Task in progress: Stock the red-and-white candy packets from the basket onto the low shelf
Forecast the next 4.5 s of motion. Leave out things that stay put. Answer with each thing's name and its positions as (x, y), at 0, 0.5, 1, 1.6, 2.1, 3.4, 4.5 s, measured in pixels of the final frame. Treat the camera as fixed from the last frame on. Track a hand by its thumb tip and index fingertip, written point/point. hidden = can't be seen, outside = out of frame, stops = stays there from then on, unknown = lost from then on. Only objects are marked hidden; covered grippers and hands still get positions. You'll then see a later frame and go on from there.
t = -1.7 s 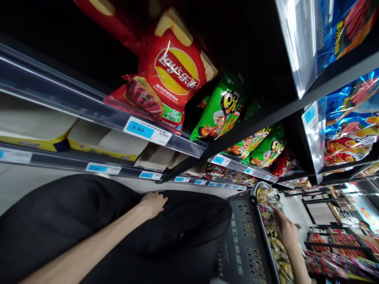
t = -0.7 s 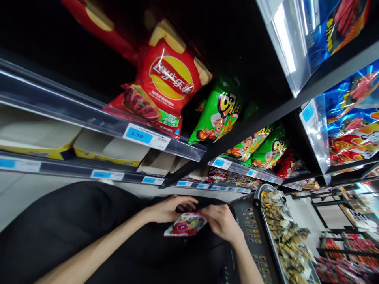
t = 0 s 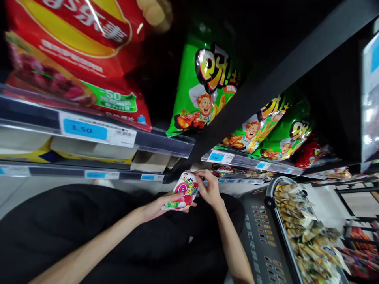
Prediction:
red-and-white QQ candy packet: (184, 192) (185, 193) (192, 188) (191, 181) (193, 181) (197, 179) (184, 184)
left hand: (183, 194)/(194, 197) (182, 188)/(193, 196) (184, 203)/(187, 196) (186, 199)/(181, 189) (187, 198)/(183, 187) (179, 188)/(175, 195) (182, 203)/(178, 201)
right hand: (197, 178)/(193, 178) (194, 179)/(195, 182) (202, 174)/(202, 177) (202, 174)/(196, 176) (204, 172)/(198, 175) (207, 169)/(203, 173) (197, 174)/(192, 178)

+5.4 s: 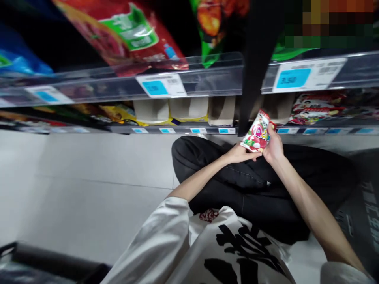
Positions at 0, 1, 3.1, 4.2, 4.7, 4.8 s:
red-and-white QQ candy packet: (258, 133) (260, 125) (262, 124) (258, 125) (261, 122) (261, 123)
left hand: (261, 155)/(258, 154) (255, 151)/(251, 154) (242, 131)/(239, 136) (240, 128)/(235, 139) (242, 131)/(243, 135) (244, 132)/(244, 134)
right hand: (270, 122)/(264, 126) (263, 123)/(259, 124) (250, 137)/(253, 131) (247, 141)/(250, 132) (258, 128)/(254, 131) (263, 124)/(255, 131)

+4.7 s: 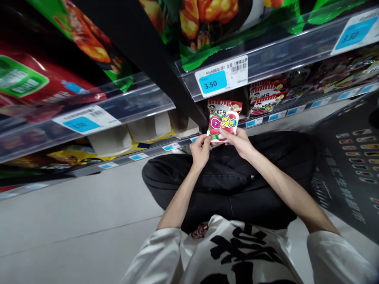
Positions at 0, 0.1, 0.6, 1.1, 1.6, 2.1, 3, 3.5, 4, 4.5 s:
red-and-white QQ candy packet: (223, 121) (223, 122) (225, 123) (223, 124) (222, 126) (216, 131) (227, 129) (231, 127) stops
left hand: (209, 136)/(212, 138) (210, 136)/(214, 137) (213, 137)/(214, 130) (213, 139)/(210, 127) (221, 146)/(228, 137) (217, 142)/(214, 133) (216, 141)/(223, 143) (218, 142)/(225, 151) (220, 143)/(227, 156) (224, 146)/(228, 158)
right hand: (219, 129)/(219, 132) (222, 124)/(221, 132) (236, 117)/(225, 125) (236, 118)/(224, 125) (225, 125)/(226, 142) (229, 126)/(230, 120) (230, 120)/(224, 123) (241, 112)/(230, 118) (242, 111)/(231, 120) (242, 111)/(232, 121)

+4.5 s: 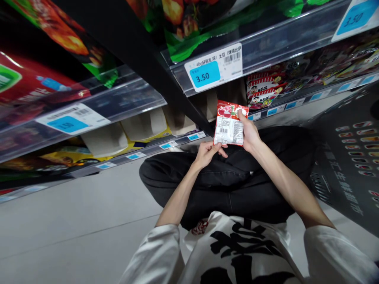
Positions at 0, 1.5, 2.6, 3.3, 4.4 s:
red-and-white QQ candy packet: (230, 123) (228, 126) (228, 126) (230, 123) (213, 145)
left hand: (221, 142)/(226, 155) (216, 145)/(218, 155) (217, 145)/(218, 155) (217, 141)/(221, 148) (217, 136)/(224, 141)
right hand: (239, 106)/(229, 117) (236, 108)/(227, 116) (239, 107)/(228, 115) (242, 106)/(230, 114) (217, 132)/(218, 125)

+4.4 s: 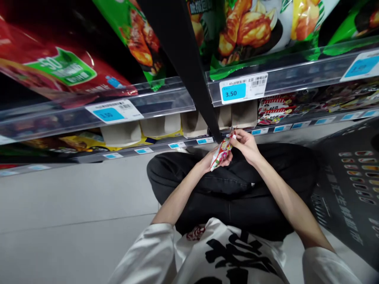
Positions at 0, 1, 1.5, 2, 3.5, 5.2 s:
red-and-white QQ candy packet: (222, 152) (235, 138) (232, 135) (312, 118) (319, 118) (287, 118)
left hand: (226, 144)/(231, 149) (227, 148)/(230, 140) (227, 145)/(229, 140) (271, 137)/(272, 129) (267, 133)/(272, 124) (265, 95)/(262, 81)
right hand: (229, 140)/(229, 134) (245, 126)/(248, 133) (244, 128)/(242, 128) (326, 113)/(318, 105) (338, 111)/(322, 105) (326, 111)/(315, 108)

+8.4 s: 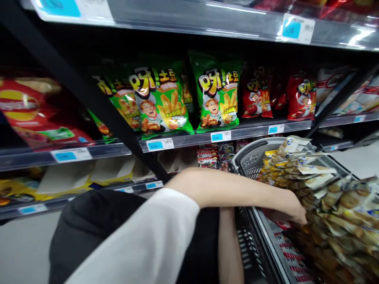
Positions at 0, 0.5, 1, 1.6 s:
red strawberry QQ candy packet: (282, 225) (255, 197) (174, 195) (191, 176)
left hand: (279, 208)/(292, 218) (239, 186)/(234, 191) (177, 177)/(181, 181) (180, 187)/(189, 180)

